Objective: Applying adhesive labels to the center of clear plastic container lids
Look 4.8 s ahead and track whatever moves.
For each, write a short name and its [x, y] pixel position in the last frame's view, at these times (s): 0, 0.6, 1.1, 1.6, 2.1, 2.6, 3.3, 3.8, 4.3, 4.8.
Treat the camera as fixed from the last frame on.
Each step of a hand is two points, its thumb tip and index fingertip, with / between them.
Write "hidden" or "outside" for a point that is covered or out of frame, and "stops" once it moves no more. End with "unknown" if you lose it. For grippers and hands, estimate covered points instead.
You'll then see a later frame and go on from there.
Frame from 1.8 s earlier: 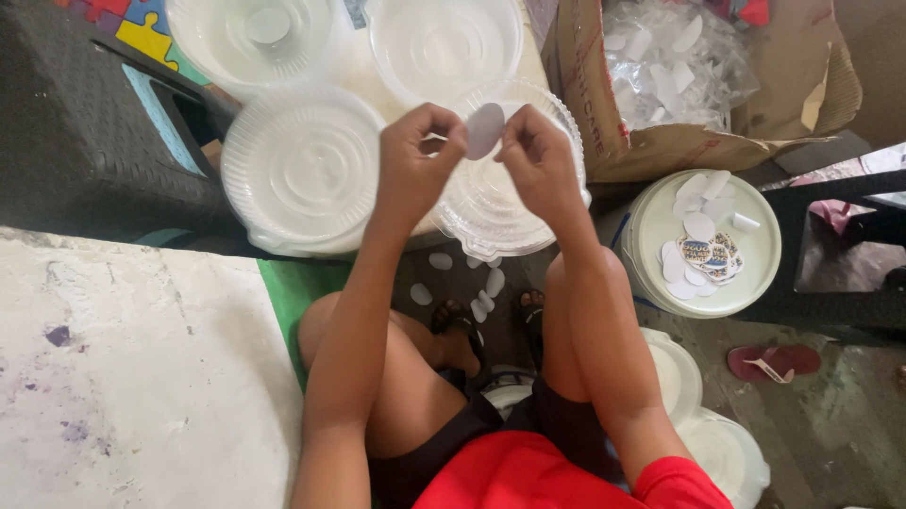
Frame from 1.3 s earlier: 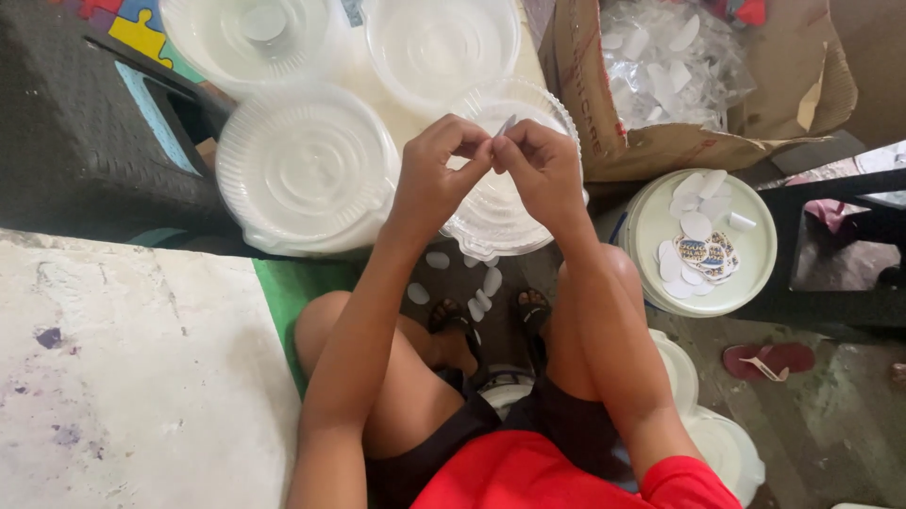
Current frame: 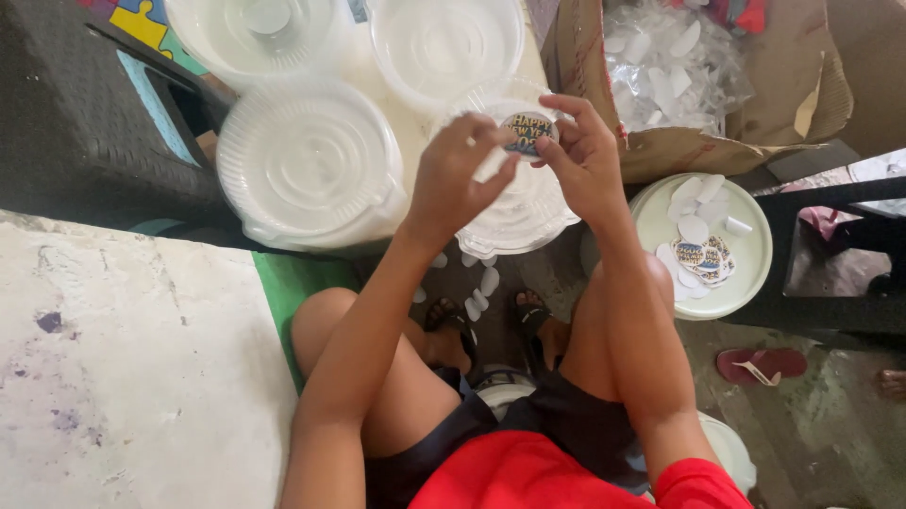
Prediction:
round Happy New Year sticker: [529, 133] [523, 158] [524, 140] [517, 145] [515, 141] [513, 142] [516, 145] [514, 152] [534, 117] [534, 95]
clear hinged plastic container: [507, 156] [507, 156] [507, 156] [507, 156] [507, 156] [507, 156] [507, 156] [509, 157] [525, 120] [516, 129]
left hand: [517, 153]/[515, 136] [505, 157]/[501, 162] [499, 144]/[496, 147] [492, 144]/[491, 148] [491, 138]/[489, 143] [490, 140]/[487, 144] [501, 139]/[413, 80] [484, 145]/[432, 133] [458, 112]/[442, 99] [391, 99]/[380, 66]
right hand: [539, 139]/[542, 97] [537, 155]/[542, 153] [547, 141]/[543, 134] [539, 148]/[534, 138] [535, 147]/[540, 114] [535, 148]/[538, 123] [546, 126]/[574, 91] [566, 169]/[586, 158] [600, 143]/[618, 92] [618, 102]/[610, 65]

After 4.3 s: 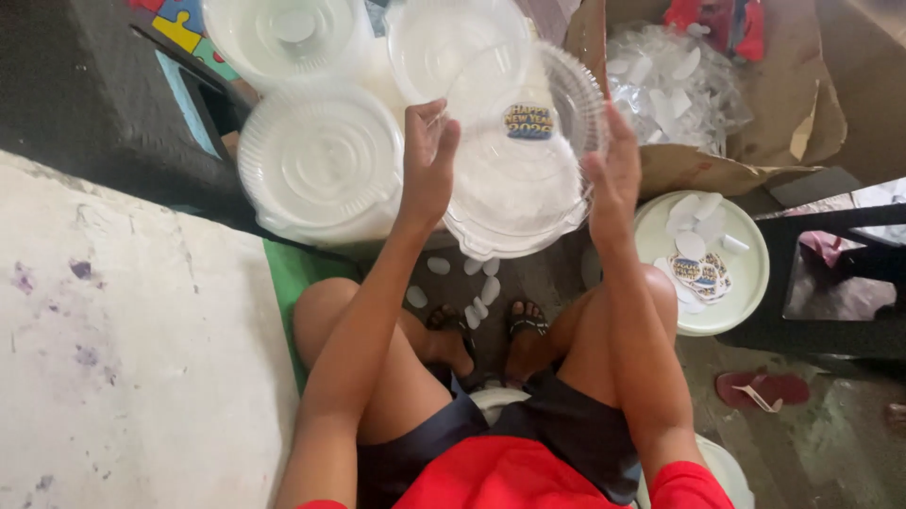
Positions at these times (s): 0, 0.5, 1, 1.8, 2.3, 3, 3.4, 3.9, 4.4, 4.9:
round Happy New Year sticker: [528, 123] [532, 106] [434, 72] [278, 18] [274, 26] [290, 19] stops
clear hinged plastic container: [521, 127] [513, 137] [413, 204] [358, 72] [312, 130] stops
clear hinged plastic container: hidden hidden [489, 167] [489, 167] [489, 167] [506, 160] [509, 160] [510, 162] [513, 167] [510, 169]
left hand: [458, 116]/[445, 105] [397, 102]/[389, 73] [285, 203]/[383, 149] [380, 114]/[382, 123] [250, 131]/[238, 106] [491, 209]/[492, 176] [470, 183]/[466, 154] [490, 191]/[459, 140] [486, 194]/[460, 142] [446, 133]/[427, 120]
right hand: [588, 150]/[607, 104] [608, 115]/[602, 81] [685, 113]/[633, 77] [566, 117]/[522, 89] [496, 205]/[499, 167] [474, 266]/[471, 232] [477, 260]/[464, 228] [481, 257]/[467, 229] [483, 267]/[461, 228] [469, 214]/[461, 206]

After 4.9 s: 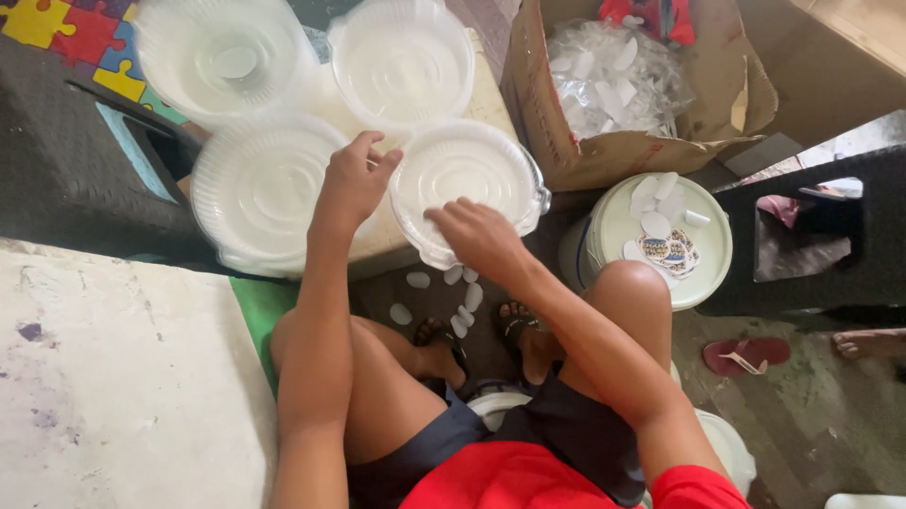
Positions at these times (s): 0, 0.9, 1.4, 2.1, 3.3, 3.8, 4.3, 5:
clear hinged plastic container: [466, 177] [537, 99] [524, 93] [427, 103] [488, 227] [473, 215] [477, 176] [473, 175]
left hand: [402, 150]/[383, 139] [365, 108]/[346, 83] [402, 156]/[422, 100] [448, 153]/[358, 103] [440, 214]/[451, 158] [442, 188]/[441, 152] [438, 139]/[419, 113] [428, 139]/[402, 124]
right hand: [436, 224]/[427, 218] [619, 107]/[613, 109] [616, 119]/[608, 125] [441, 192]/[485, 109] [563, 218]/[542, 173] [635, 252]/[663, 224] [634, 262]/[659, 241] [646, 245]/[673, 227]

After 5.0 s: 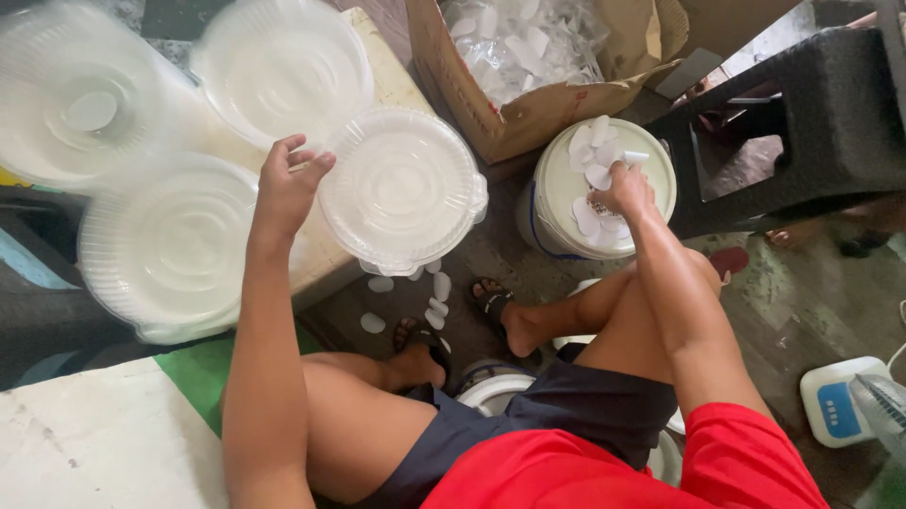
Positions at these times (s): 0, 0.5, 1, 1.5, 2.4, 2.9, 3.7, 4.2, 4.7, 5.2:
round Happy New Year sticker: hidden hidden hidden [599, 204] [499, 149] [443, 151] [393, 156] [360, 164] [345, 163] [347, 166]
left hand: [331, 152]/[301, 140] [303, 145]/[270, 125] [293, 148]/[259, 125] [298, 151]/[250, 118] [513, 155]/[499, 174] [443, 154]/[444, 177] [388, 157]/[395, 182] [354, 172]/[368, 192] [346, 178]/[353, 189] [347, 190]/[351, 193]
right hand: [591, 197]/[612, 173] [599, 186]/[614, 174] [592, 193]/[603, 187] [581, 199]/[601, 179] [501, 161]/[502, 157] [446, 168]/[445, 160] [402, 162]/[398, 164] [366, 180]/[367, 177] [353, 181]/[354, 178] [358, 178]/[355, 177]

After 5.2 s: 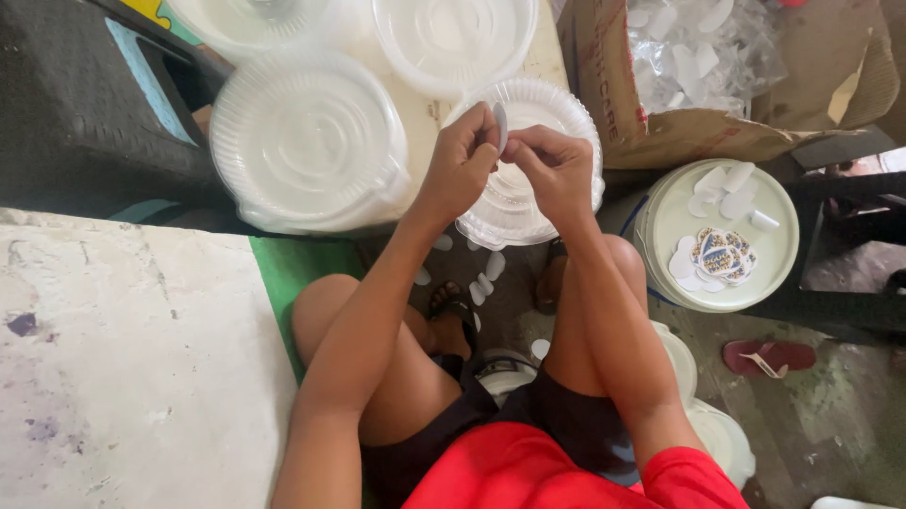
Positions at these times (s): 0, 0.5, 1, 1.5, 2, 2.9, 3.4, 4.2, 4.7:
right hand: [505, 140]/[501, 138] [500, 142]/[501, 138] [505, 140]/[500, 138] [504, 142]/[503, 138] [505, 144]/[504, 143] [508, 151]/[509, 149] stops

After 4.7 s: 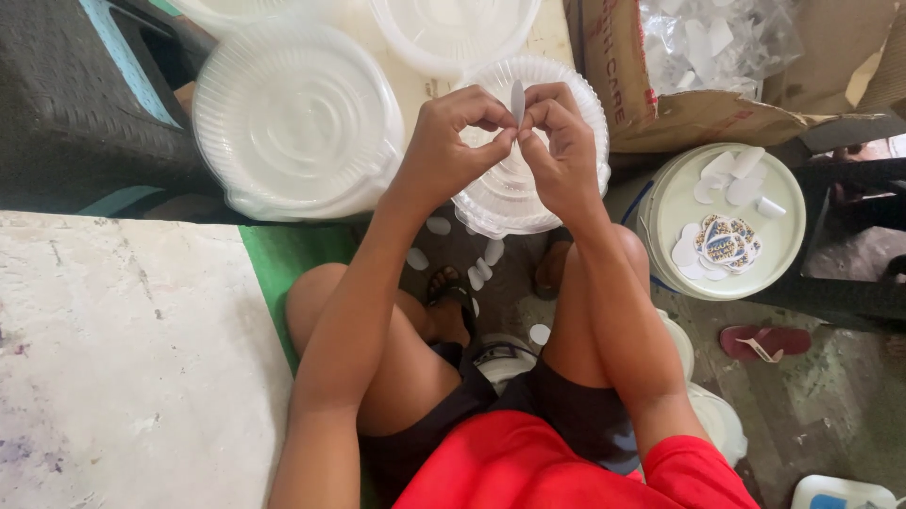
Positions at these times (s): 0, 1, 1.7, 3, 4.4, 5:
left hand: [512, 134]/[516, 134] [516, 134]/[522, 134] [513, 133]/[515, 137] [514, 131]/[505, 134] [509, 130]/[501, 138] [531, 124]/[521, 128]

